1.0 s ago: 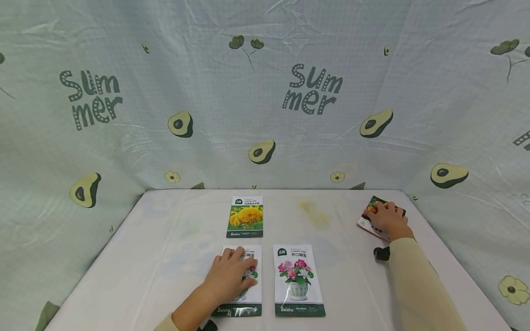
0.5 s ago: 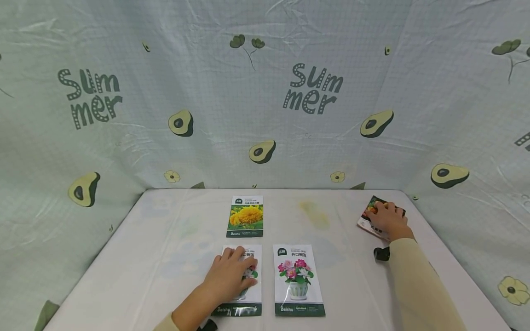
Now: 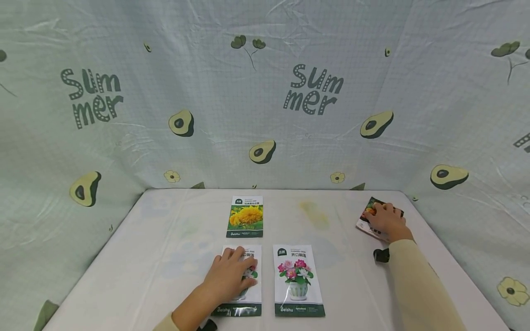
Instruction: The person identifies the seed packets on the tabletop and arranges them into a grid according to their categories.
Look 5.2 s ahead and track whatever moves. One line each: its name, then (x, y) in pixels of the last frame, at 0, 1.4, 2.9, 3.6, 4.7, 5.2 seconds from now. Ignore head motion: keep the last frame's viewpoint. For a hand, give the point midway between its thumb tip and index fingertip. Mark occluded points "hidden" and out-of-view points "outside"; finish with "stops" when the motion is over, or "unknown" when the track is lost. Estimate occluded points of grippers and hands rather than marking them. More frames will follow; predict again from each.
orange marigold seed packet: (379, 218) (370, 220) (360, 219) (353, 219) (342, 218) (339, 219)
right hand: (367, 210) (357, 211) (346, 211) (339, 210) (327, 210) (323, 210)

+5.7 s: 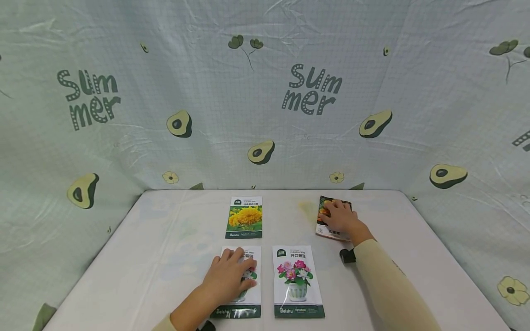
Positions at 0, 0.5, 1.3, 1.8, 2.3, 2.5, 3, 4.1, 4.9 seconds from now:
orange marigold seed packet: (335, 218) (330, 218) (323, 218) (319, 217) (315, 217) (314, 217) (312, 216) (304, 217) (299, 218)
right hand: (319, 210) (314, 210) (306, 211) (302, 211) (299, 211) (298, 211) (296, 211) (288, 212) (283, 213)

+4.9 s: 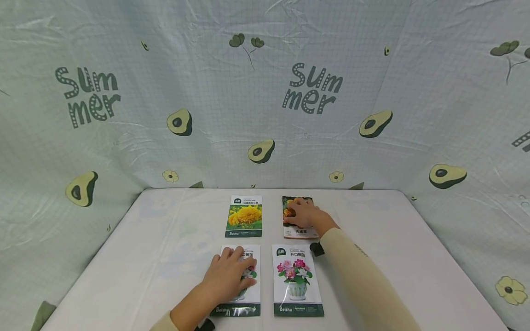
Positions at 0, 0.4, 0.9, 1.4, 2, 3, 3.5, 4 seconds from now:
orange marigold seed packet: (299, 217) (297, 218) (294, 218) (290, 218) stops
right hand: (283, 212) (280, 213) (277, 213) (273, 213) (270, 213) stops

